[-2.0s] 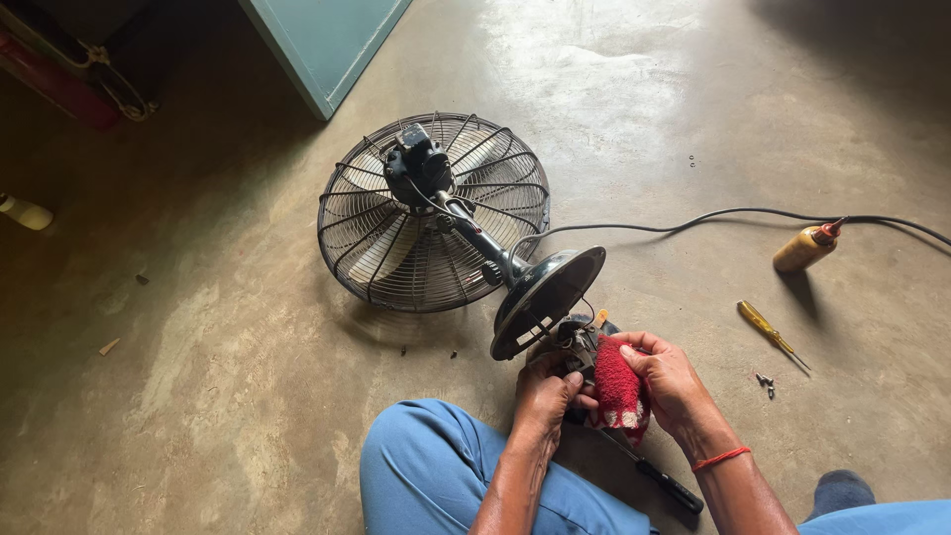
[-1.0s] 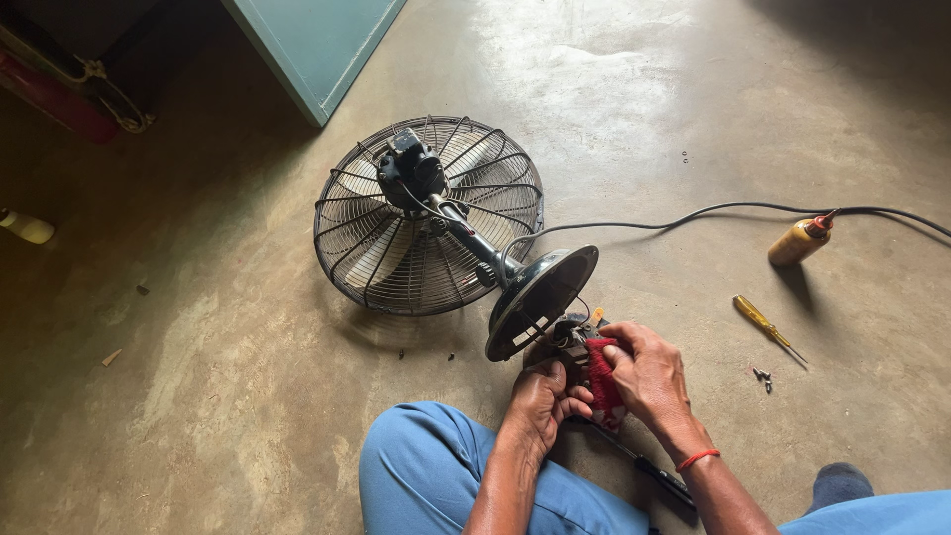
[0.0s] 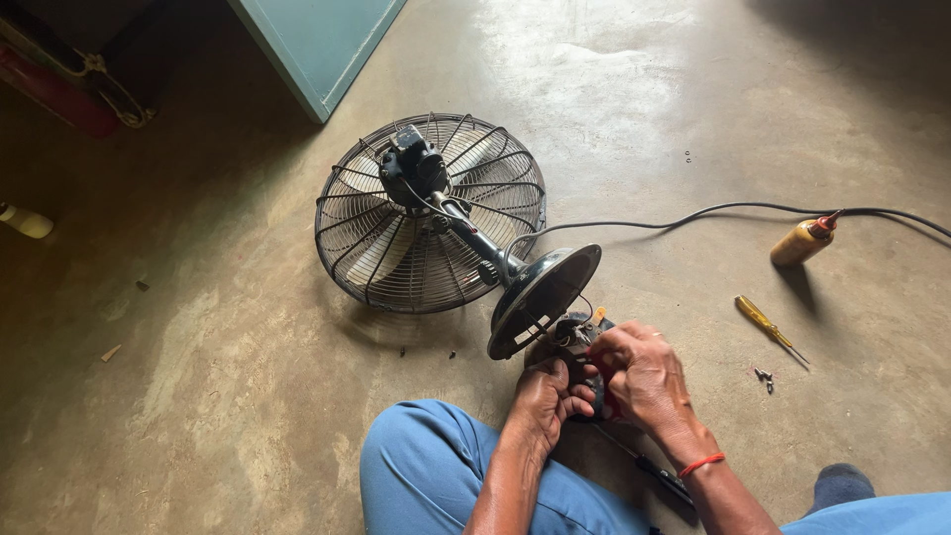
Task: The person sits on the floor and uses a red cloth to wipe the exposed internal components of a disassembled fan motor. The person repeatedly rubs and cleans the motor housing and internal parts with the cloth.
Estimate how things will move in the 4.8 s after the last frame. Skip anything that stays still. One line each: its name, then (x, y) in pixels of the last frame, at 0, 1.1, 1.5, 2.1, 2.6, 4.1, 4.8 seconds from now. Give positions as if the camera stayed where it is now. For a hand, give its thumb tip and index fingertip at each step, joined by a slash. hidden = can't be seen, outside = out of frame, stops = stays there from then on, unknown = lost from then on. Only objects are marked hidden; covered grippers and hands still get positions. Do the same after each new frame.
right hand: (619, 363)/(596, 350) (603, 359)/(602, 349) (605, 356)/(597, 336) (616, 360)/(598, 346) (617, 368)/(599, 349) (616, 355)/(602, 346) (593, 359)/(587, 346)

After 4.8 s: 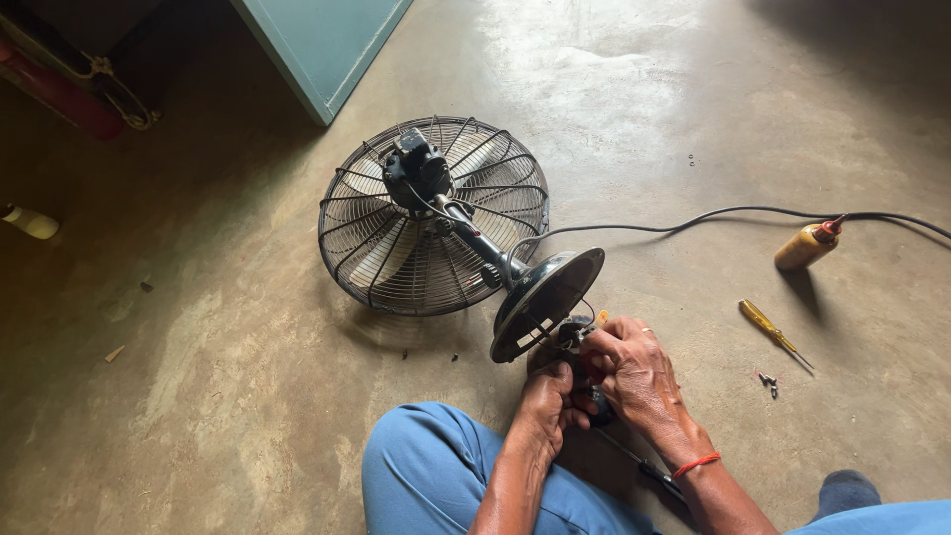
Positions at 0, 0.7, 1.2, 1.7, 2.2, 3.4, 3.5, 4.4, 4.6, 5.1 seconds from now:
red cloth with white pattern: (593, 372) (597, 372) (593, 372) (603, 376) (629, 375) (629, 385) (627, 386) (618, 387) stops
left hand: (567, 359)/(586, 370) (571, 360)/(587, 369) (570, 358)/(586, 366) (573, 360)/(587, 366) (570, 358)/(589, 364) (586, 366)/(594, 371) stops
right hand: (596, 363)/(590, 350) (611, 367)/(594, 348) (607, 366)/(588, 346) (615, 370)/(599, 350) (630, 358)/(630, 351) (635, 368)/(625, 356) (630, 366)/(621, 353) (617, 364)/(615, 349) stops

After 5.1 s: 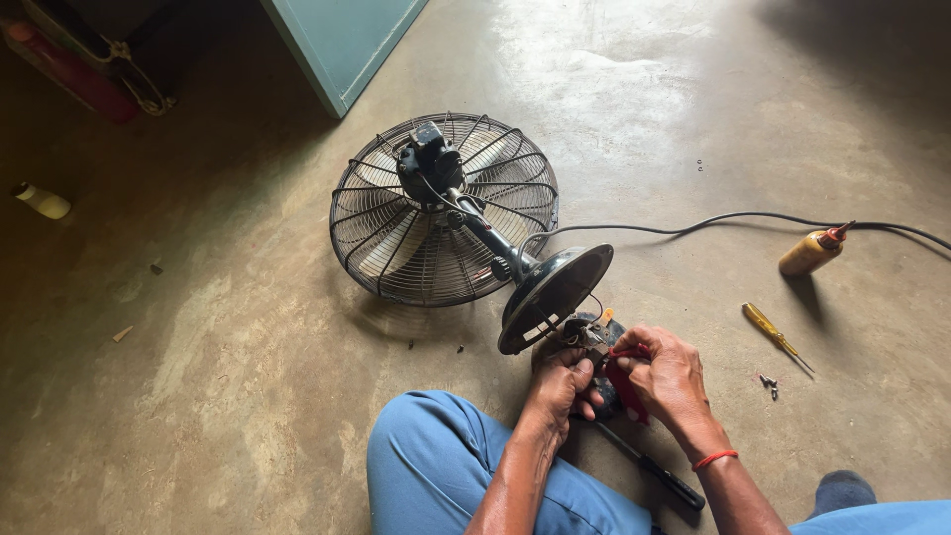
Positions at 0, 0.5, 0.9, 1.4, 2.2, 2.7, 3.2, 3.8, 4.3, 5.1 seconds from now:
red cloth with white pattern: (624, 383) (620, 384) (618, 382) (626, 395) (626, 396) (621, 384) (612, 377) (605, 375) (630, 385) (604, 381)
right hand: (622, 359)/(619, 346) (623, 360)/(617, 350) (626, 364)/(617, 353) (644, 364)/(621, 348) (645, 358)/(622, 343) (635, 353)/(617, 344) (624, 347)/(612, 340) (622, 359)/(605, 345) (655, 359)/(635, 345) (615, 361)/(604, 351)

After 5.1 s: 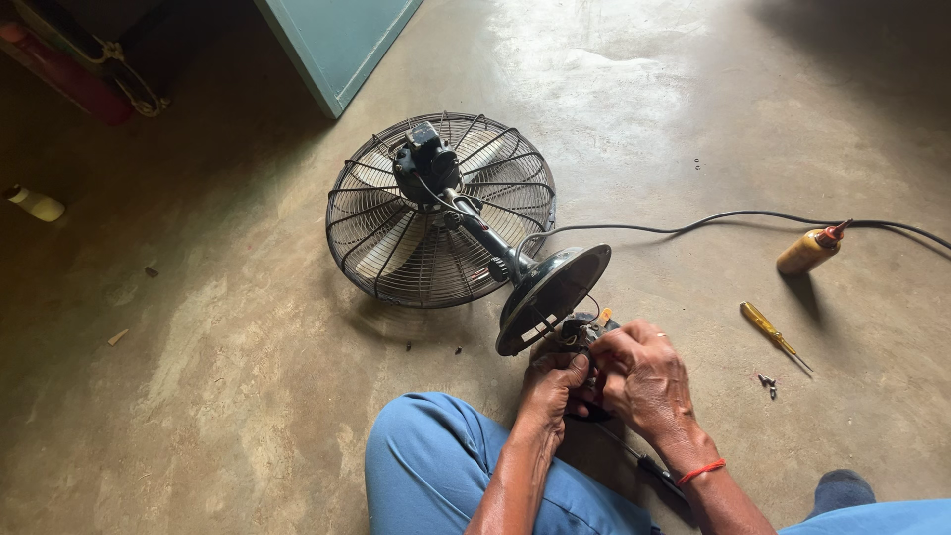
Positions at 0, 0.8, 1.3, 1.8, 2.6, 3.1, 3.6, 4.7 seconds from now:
left hand: (588, 355)/(591, 368) (574, 351)/(587, 361) stops

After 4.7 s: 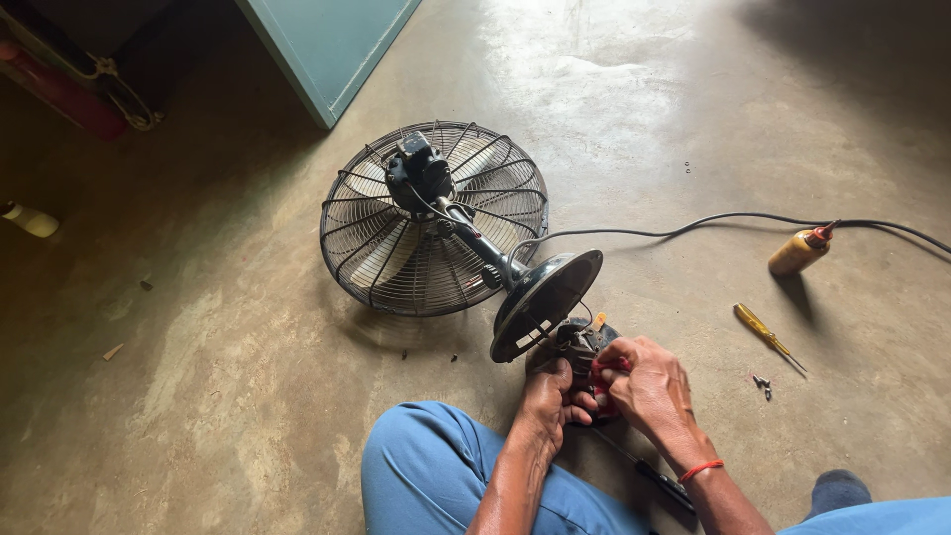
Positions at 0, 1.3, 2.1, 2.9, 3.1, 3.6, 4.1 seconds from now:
red cloth with white pattern: (600, 383) (611, 383) (608, 383) (627, 401) stops
left hand: (566, 355)/(588, 368) (584, 376)/(582, 358) (590, 380)/(580, 360) (596, 380)/(577, 367) (581, 375)/(580, 370) stops

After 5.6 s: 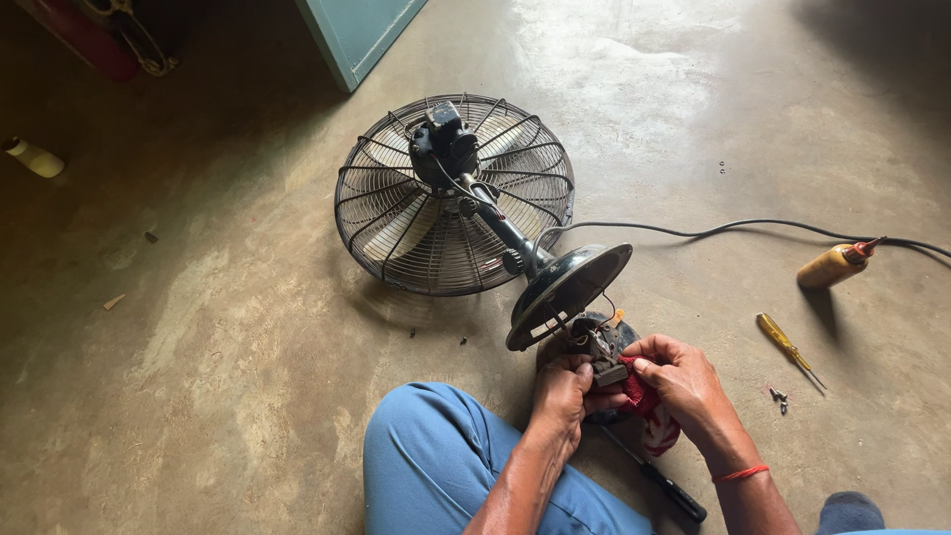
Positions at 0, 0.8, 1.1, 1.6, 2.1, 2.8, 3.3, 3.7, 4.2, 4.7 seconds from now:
left hand: (589, 361)/(605, 359) (597, 374)/(587, 355) (593, 371)/(589, 356) (583, 360)/(587, 350) (572, 351)/(593, 349) (582, 354)/(589, 350) (584, 356)/(594, 341) (582, 357)/(598, 345) (582, 359)/(600, 346) (592, 358)/(603, 355)
right hand: (637, 363)/(627, 357) (650, 361)/(641, 354) (641, 369)/(631, 360) (636, 371)/(625, 362) (635, 376)/(623, 371) (636, 378)/(623, 372) (649, 358)/(642, 349) stops

